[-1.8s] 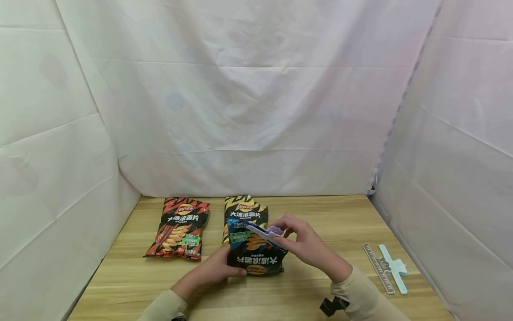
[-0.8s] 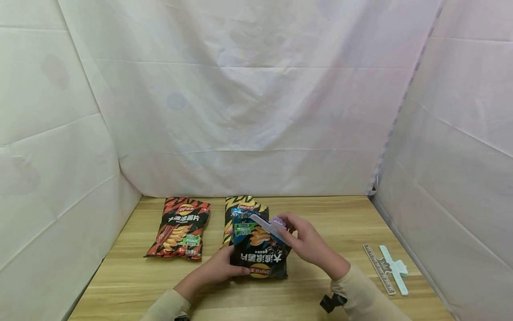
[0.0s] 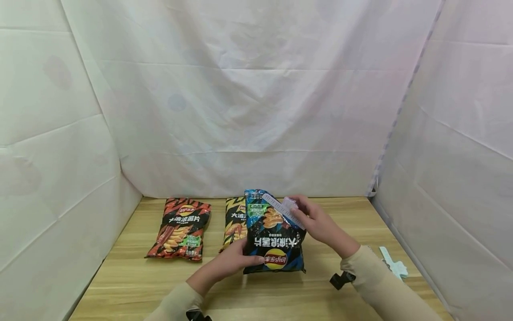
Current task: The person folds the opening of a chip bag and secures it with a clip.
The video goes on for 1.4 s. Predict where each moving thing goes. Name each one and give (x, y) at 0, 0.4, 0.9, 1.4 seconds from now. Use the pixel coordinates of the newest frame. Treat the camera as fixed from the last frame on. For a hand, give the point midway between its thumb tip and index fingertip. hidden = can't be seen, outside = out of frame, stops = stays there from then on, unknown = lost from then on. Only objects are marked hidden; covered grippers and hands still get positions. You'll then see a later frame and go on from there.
blue and black chip bag: (273, 235) (282, 226) (293, 219) hidden
purple bag clip: (284, 209) (292, 199) (301, 192) hidden
left hand: (266, 248) (274, 238) (285, 231) unknown
right hand: (289, 206) (296, 196) (305, 188) unknown

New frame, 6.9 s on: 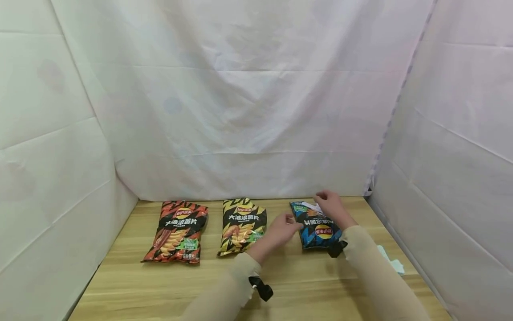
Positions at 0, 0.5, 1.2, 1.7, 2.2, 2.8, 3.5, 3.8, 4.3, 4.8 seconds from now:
yellow and black chip bag: (243, 226) (243, 226) (243, 226) (245, 227) (245, 227) (244, 226) (248, 222) (250, 221) (255, 225) (258, 229)
left hand: (299, 221) (252, 203) (225, 202) (224, 204) (224, 206) (229, 209) (240, 205) (242, 206) (250, 212) (253, 215)
right hand: (317, 196) (291, 203) (271, 210) (266, 212) (263, 214) (260, 217) (264, 210) (267, 211) (273, 217) (275, 222)

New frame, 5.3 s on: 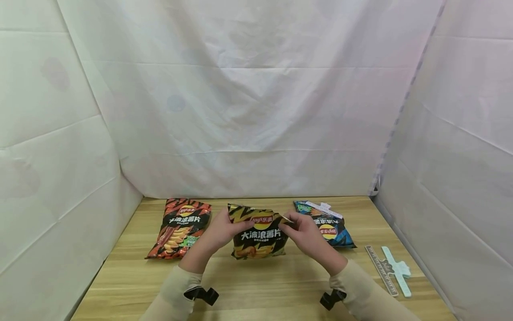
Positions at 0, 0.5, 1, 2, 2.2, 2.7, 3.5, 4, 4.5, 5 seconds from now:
yellow and black chip bag: (259, 234) (260, 239) (261, 243) stops
left hand: (256, 218) (257, 225) (257, 230) (251, 226) (252, 224) (263, 226) (263, 224) (263, 223) (261, 223) (260, 229)
right hand: (279, 228) (279, 234) (279, 238) (281, 237) (284, 235) (284, 234) (283, 233) (284, 235) stops

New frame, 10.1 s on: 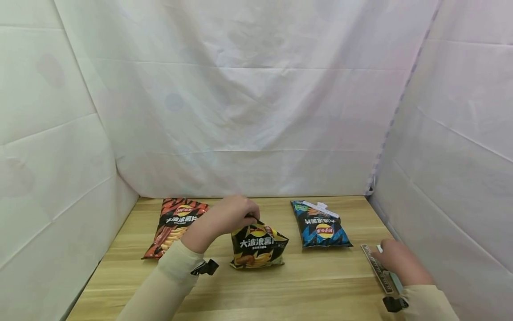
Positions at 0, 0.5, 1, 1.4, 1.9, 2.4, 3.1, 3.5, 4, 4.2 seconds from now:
translucent gray bag clip: (378, 268) (377, 268) (376, 268) (375, 269) (373, 268) (359, 255) (332, 231) (314, 230) (296, 234) (289, 236)

